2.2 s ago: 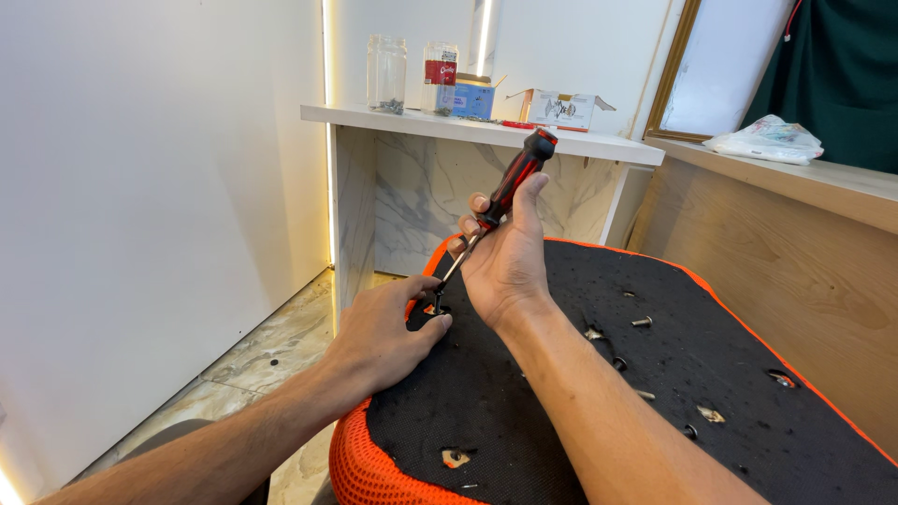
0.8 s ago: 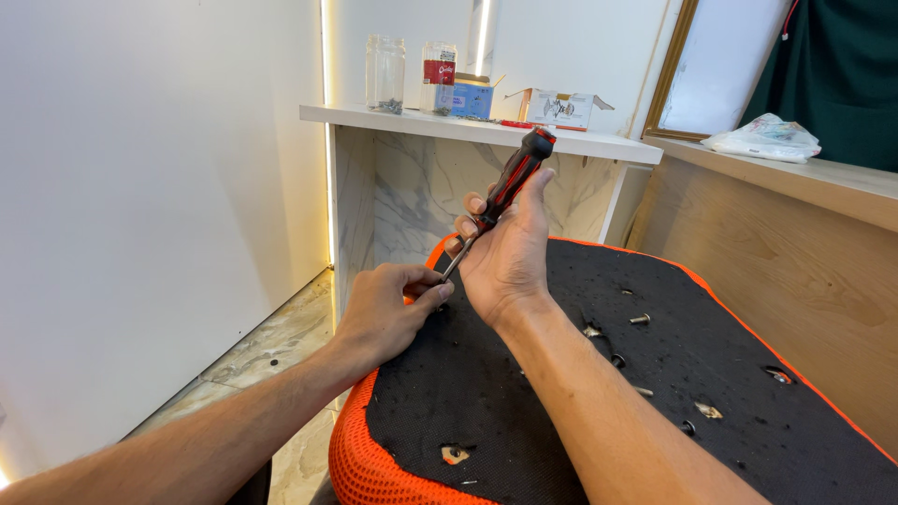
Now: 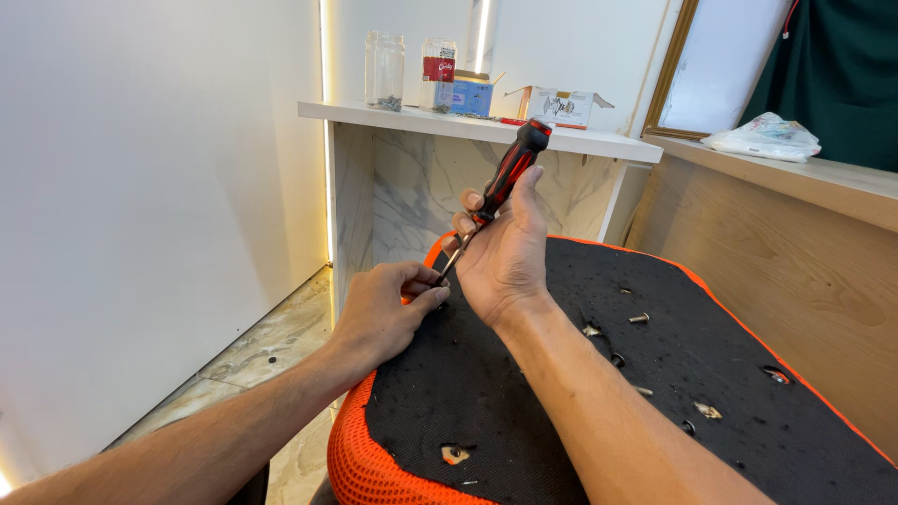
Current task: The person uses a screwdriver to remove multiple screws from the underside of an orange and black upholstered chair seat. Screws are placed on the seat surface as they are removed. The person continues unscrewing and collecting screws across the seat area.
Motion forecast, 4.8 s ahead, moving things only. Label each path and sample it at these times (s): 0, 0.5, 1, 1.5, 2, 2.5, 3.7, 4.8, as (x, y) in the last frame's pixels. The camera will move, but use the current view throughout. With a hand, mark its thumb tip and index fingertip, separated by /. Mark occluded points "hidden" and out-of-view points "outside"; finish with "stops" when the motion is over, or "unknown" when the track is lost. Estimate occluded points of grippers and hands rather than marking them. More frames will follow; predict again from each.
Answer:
red and black screwdriver: (492, 201) (493, 202) (493, 202) (491, 200) (473, 195) (476, 195) (497, 199) (486, 197)
right hand: (546, 169)/(495, 195) (547, 167)/(483, 190) (546, 170)/(484, 194) (541, 173)/(491, 199) (520, 166)/(468, 182) (523, 167)/(464, 174) (550, 170)/(488, 186) (534, 161)/(470, 185)

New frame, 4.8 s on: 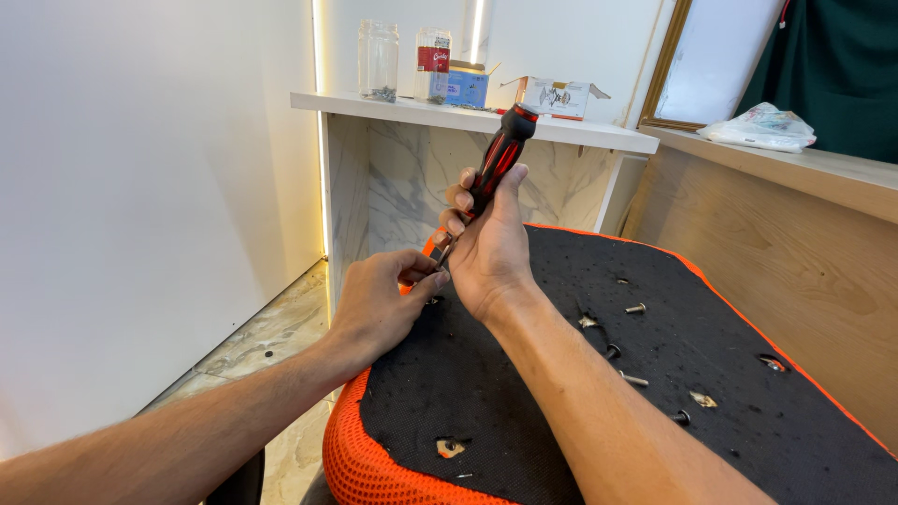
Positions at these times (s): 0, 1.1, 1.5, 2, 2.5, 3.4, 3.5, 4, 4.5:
left hand: (440, 277)/(436, 270) (441, 283)/(434, 269) (439, 285)/(434, 269) (438, 284)/(437, 269) (444, 277)/(436, 269) (451, 284)/(429, 287) (448, 285)/(428, 289) (448, 277)/(433, 274) (445, 276)/(435, 273)
right hand: (531, 151)/(466, 176) (543, 161)/(484, 180) (528, 155)/(466, 177) (532, 161)/(481, 182) (521, 160)/(471, 167) (506, 158)/(473, 169) (497, 162)/(475, 170) (512, 158)/(482, 166) (526, 160)/(482, 171)

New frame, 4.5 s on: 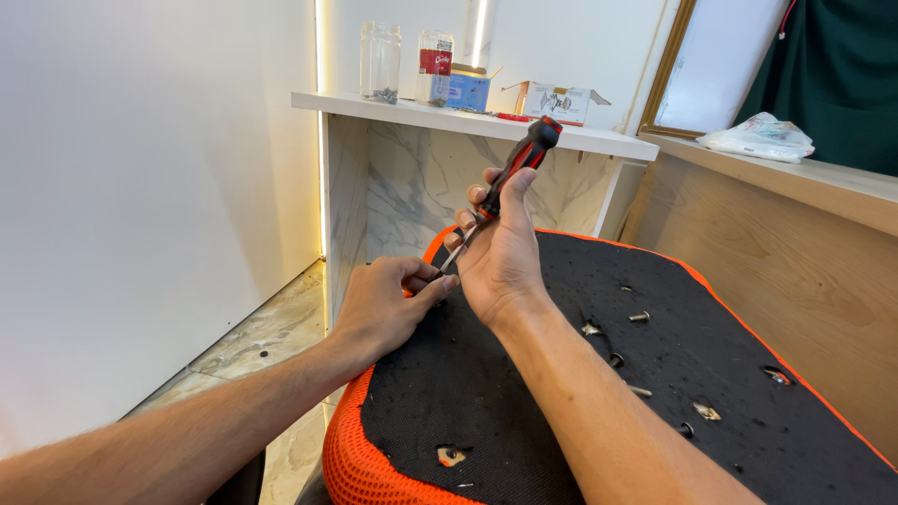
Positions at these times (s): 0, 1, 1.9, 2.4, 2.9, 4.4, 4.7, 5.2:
red and black screwdriver: (498, 194) (493, 192) (494, 191) (498, 198) (496, 242) (503, 211) (481, 188) (464, 180)
left hand: (451, 282)/(440, 278) (441, 282)/(441, 278) (444, 285)/(437, 279) (446, 288)/(438, 282) (443, 288)/(447, 277) (442, 286)/(447, 272) (442, 295)/(434, 274) (433, 288)/(434, 287)
right hand: (537, 168)/(491, 178) (543, 166)/(488, 185) (536, 165)/(490, 179) (547, 168)/(487, 182) (550, 205)/(502, 213) (499, 203)/(502, 200) (472, 177)/(513, 129) (444, 175)/(485, 78)

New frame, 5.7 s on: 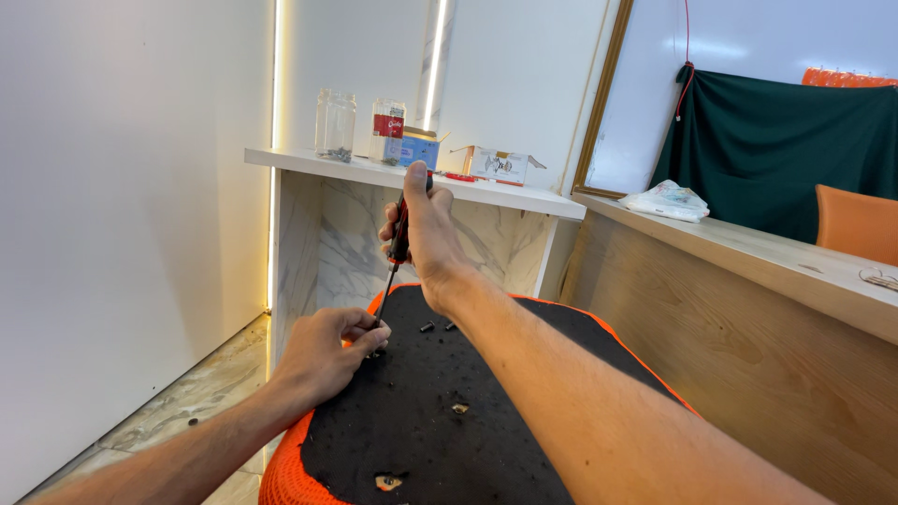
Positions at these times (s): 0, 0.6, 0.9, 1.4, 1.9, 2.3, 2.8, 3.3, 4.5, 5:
left hand: (381, 332)/(379, 330) (382, 334)/(377, 334) (382, 333)/(376, 332) (390, 349)/(384, 334) (385, 345)/(377, 341) (387, 335)/(378, 339) (385, 327)/(383, 331) (386, 327)/(384, 332) (384, 330)/(383, 328) (381, 333)/(388, 327)
right hand: (420, 163)/(408, 193) (434, 171)/(391, 211) (423, 176)/(389, 222) (444, 178)/(393, 217) (448, 171)/(389, 216) (457, 170)/(396, 209) (441, 174)/(403, 211) (453, 161)/(405, 219) (422, 154)/(412, 194) (429, 162)/(405, 195)

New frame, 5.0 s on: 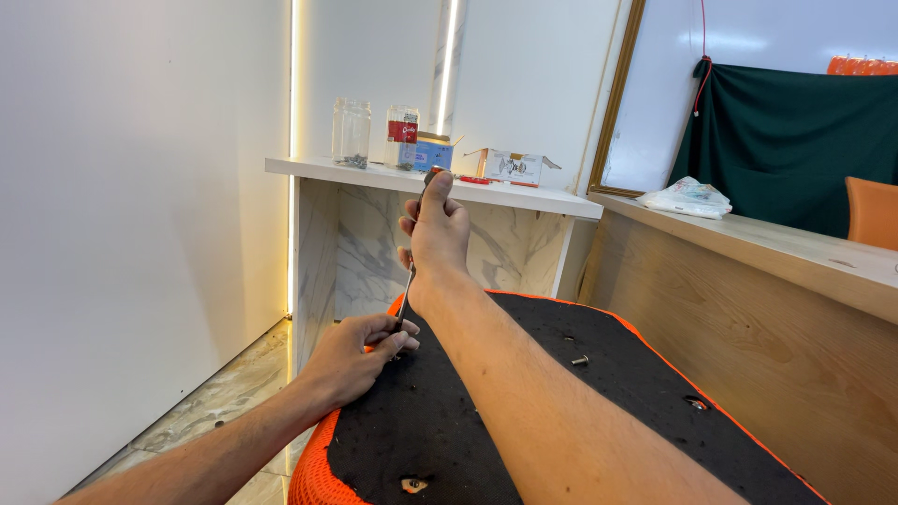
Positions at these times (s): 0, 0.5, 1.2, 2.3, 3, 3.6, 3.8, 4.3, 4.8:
red and black screwdriver: (418, 244) (419, 245) (418, 246) (433, 257) (416, 240) (433, 248) (439, 255) (412, 245) (402, 234)
right hand: (448, 167)/(424, 199) (457, 187)/(419, 217) (458, 185)/(422, 222) (474, 204)/(438, 235) (399, 222)/(419, 167) (460, 173)/(432, 190) (486, 185)/(441, 215) (444, 171)/(414, 203) (441, 161)/(389, 205)

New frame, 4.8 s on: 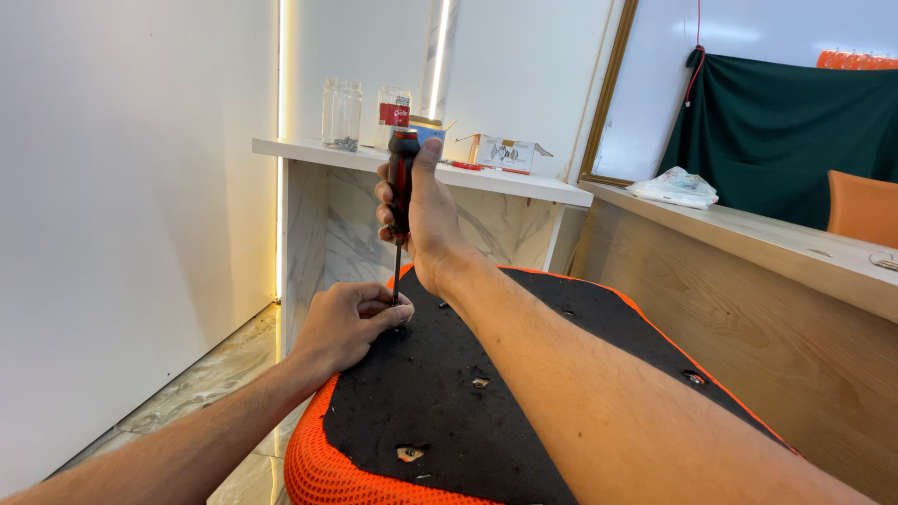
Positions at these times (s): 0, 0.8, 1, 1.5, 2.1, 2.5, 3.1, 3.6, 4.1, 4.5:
red and black screwdriver: (400, 212) (416, 212) (422, 214) (411, 207) (425, 212) (414, 209) (412, 211) (406, 210) (414, 216) (426, 215)
right hand: (439, 138)/(387, 183) (457, 141)/(400, 175) (456, 146)/(416, 180) (447, 145)/(403, 174) (467, 144)/(419, 179) (448, 143)/(403, 184) (447, 155)/(409, 179) (444, 148)/(393, 178) (452, 156)/(410, 194) (467, 147)/(421, 194)

